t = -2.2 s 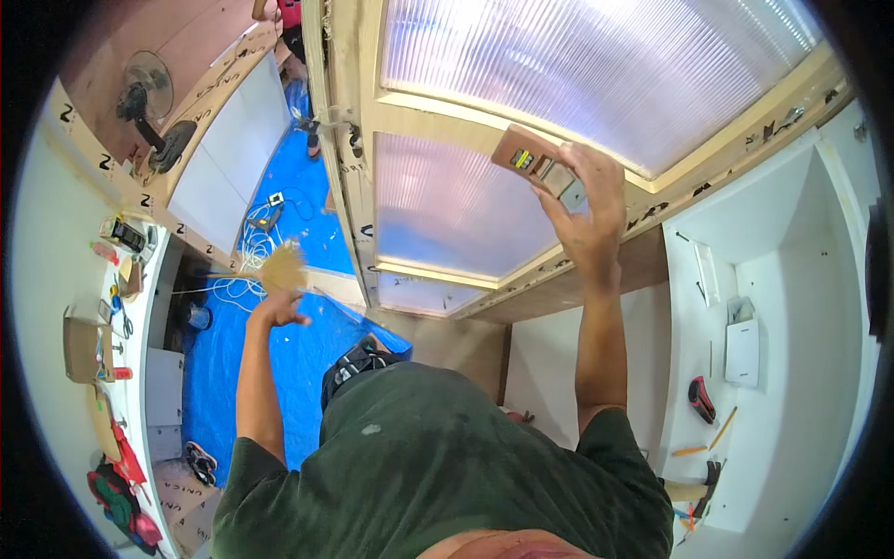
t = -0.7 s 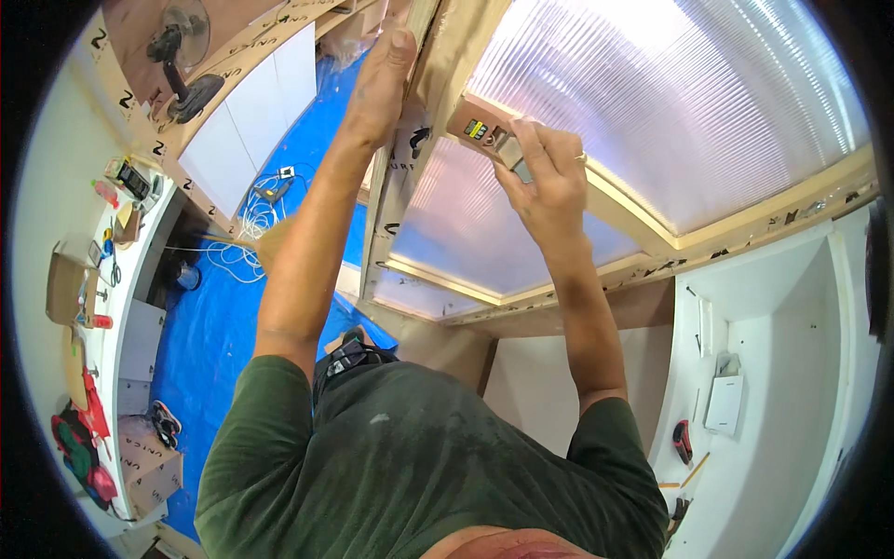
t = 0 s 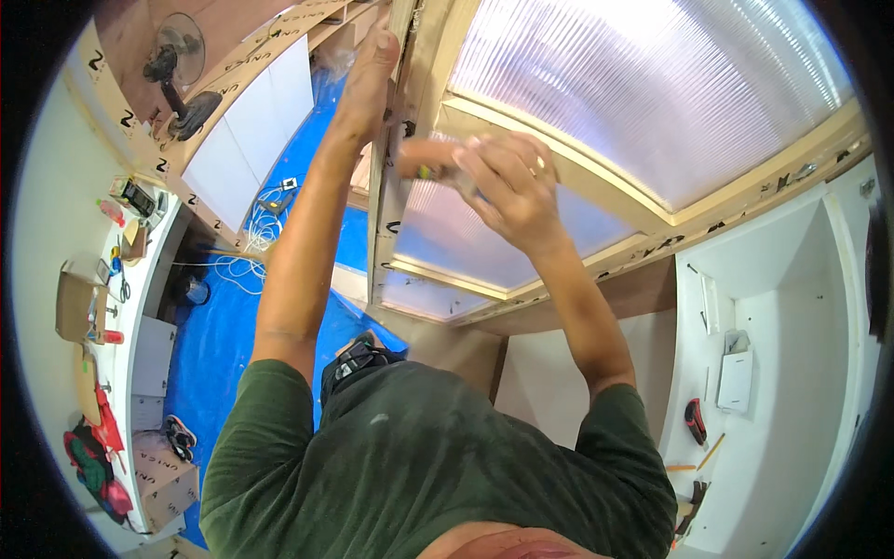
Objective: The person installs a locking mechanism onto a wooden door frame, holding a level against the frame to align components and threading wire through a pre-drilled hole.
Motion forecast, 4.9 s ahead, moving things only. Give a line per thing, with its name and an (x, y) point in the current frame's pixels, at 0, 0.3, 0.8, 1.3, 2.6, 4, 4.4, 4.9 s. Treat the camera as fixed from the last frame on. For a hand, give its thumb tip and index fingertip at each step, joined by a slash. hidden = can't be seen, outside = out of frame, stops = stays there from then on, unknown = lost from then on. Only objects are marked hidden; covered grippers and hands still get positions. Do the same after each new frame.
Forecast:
small wooden hand plane: (440, 162) (570, 171) (542, 154) (475, 126) (527, 151) (586, 177) (552, 161) (502, 135)
left hand: (384, 34)/(406, 18) (412, 48)/(399, 21) (405, 49)/(398, 21) (401, 47)/(397, 18) (404, 40)/(404, 17) (402, 43)/(399, 13) stops
right hand: (472, 177)/(469, 147) (563, 188)/(587, 156) (542, 172)/(562, 138) (485, 151)/(496, 110) (529, 175)/(550, 138) (580, 195)/(606, 162) (550, 183)/(574, 148) (507, 162)/(524, 122)

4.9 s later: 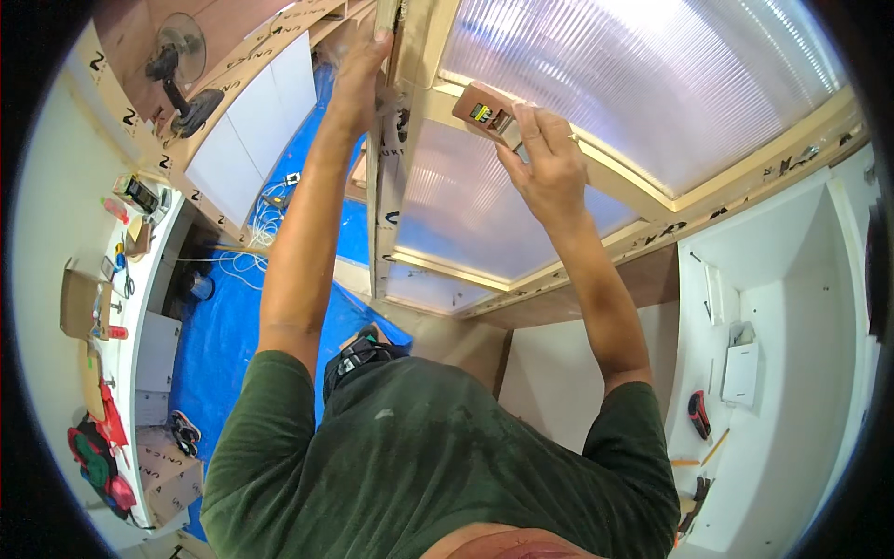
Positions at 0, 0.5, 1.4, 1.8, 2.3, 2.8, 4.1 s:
small wooden hand plane: (494, 120) (457, 111) (579, 162) (557, 150) (504, 125) (455, 109) (456, 222)
left hand: (387, 31)/(394, 8) (386, 32)/(394, 8) (387, 32)/(387, 8) (386, 33)/(389, 10) (388, 30)/(392, 5) (376, 28)/(390, 12) (450, 256)/(438, 211)
right hand: (501, 148)/(516, 107) (466, 132)/(470, 93) (575, 181)/(600, 148) (552, 169)/(578, 136) (505, 147)/(520, 109) (463, 135)/(481, 94) (464, 235)/(462, 176)

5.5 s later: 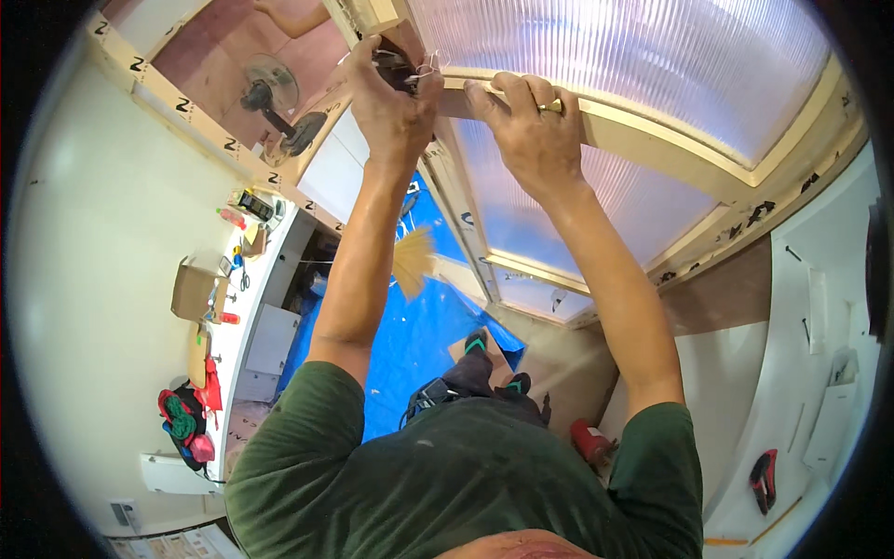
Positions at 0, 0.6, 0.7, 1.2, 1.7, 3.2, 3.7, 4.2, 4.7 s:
small wooden hand plane: (398, 59) (357, 61) (369, 35) (405, 68) (420, 135) (478, 280) (511, 241) (488, 216) (446, 120)
left hand: (436, 67)/(380, 41) (412, 65)/(352, 40) (409, 30)/(342, 6) (443, 68)/(386, 45) (438, 120)/(390, 109) (461, 259)/(479, 259) (467, 239)/(490, 241) (511, 256)/(472, 190) (483, 124)/(414, 108)
right hand: (495, 113)/(479, 90) (501, 113)/(477, 86) (504, 113)/(476, 85) (498, 112)/(479, 87) (502, 113)/(482, 86) (444, 210)/(437, 162) (501, 276)/(493, 212) (493, 220)/(481, 172) (516, 128)/(503, 87)

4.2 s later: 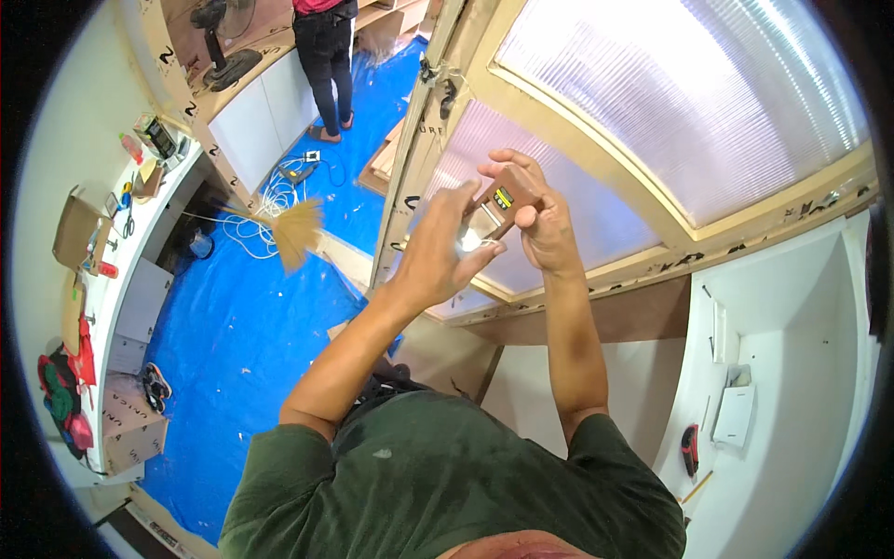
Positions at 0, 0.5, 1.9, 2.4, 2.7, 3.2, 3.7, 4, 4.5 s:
small wooden hand plane: (494, 210) (478, 106) outside outside hidden (373, 185) (357, 255) (345, 241) (334, 223)
left hand: (498, 252)/(480, 180) (509, 123)/(453, 80) (539, 5)/outside unknown
right hand: (524, 217)/(494, 166) (532, 137)/(544, 101) (535, 126)/(532, 101) (530, 129)/(531, 101) (524, 133)/(532, 102) outside outside outside outside

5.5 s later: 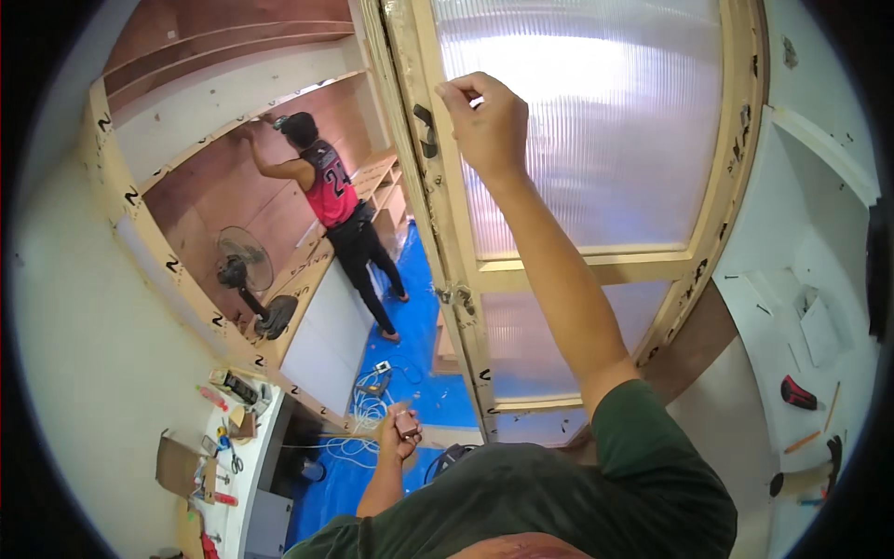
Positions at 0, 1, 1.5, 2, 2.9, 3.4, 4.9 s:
small wooden hand plane: (407, 425) (406, 485) (489, 429) (481, 407) (432, 283) (466, 279) (578, 271)
left hand: (386, 408)/(410, 412) (403, 467)/(413, 473) (493, 403)/(506, 410) (482, 400)/(489, 401) (423, 298)/(436, 260) (455, 296)/(467, 264) (564, 285)/(582, 256)
right hand: (442, 89)/(449, 86) (450, 255)/(451, 244) (501, 422)/(495, 416) (577, 376)/(573, 363) (482, 271)/(484, 268) (530, 266)/(532, 272) (641, 264)/(642, 260)

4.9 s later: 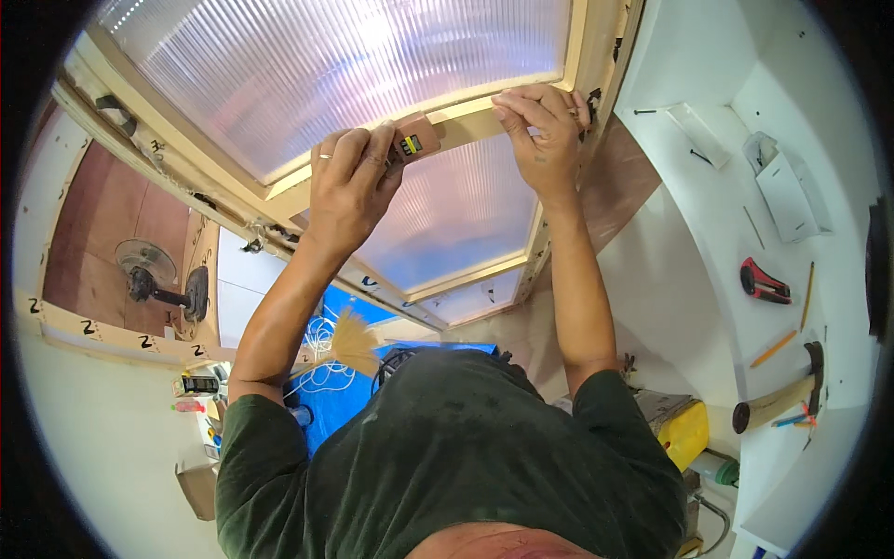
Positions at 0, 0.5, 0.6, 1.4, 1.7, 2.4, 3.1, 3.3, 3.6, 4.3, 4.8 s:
small wooden hand plane: (398, 145) (439, 127) (451, 121) (583, 145) (360, 188) (348, 166) (396, 140) (418, 131) (450, 118) (551, 96) (480, 253)
left hand: (390, 167)/(392, 126) (434, 148)/(439, 106) (446, 143)/(451, 100) (554, 155)/(576, 124) (363, 204)/(347, 167) (349, 183)/(337, 143) (390, 163)/(387, 118) (413, 156)/(413, 110) (441, 143)/(447, 98) (541, 116)/(548, 85) (476, 275)/(483, 232)
right hand: (493, 110)/(495, 104) (516, 103)/(509, 94) (536, 102)/(527, 91) (614, 117)/(602, 104) (527, 117)/(532, 101) (465, 119)/(467, 112) (480, 109)/(480, 101) (491, 106)/(493, 99) (572, 93)/(575, 87) (616, 105)/(613, 97) (518, 168)/(519, 150)

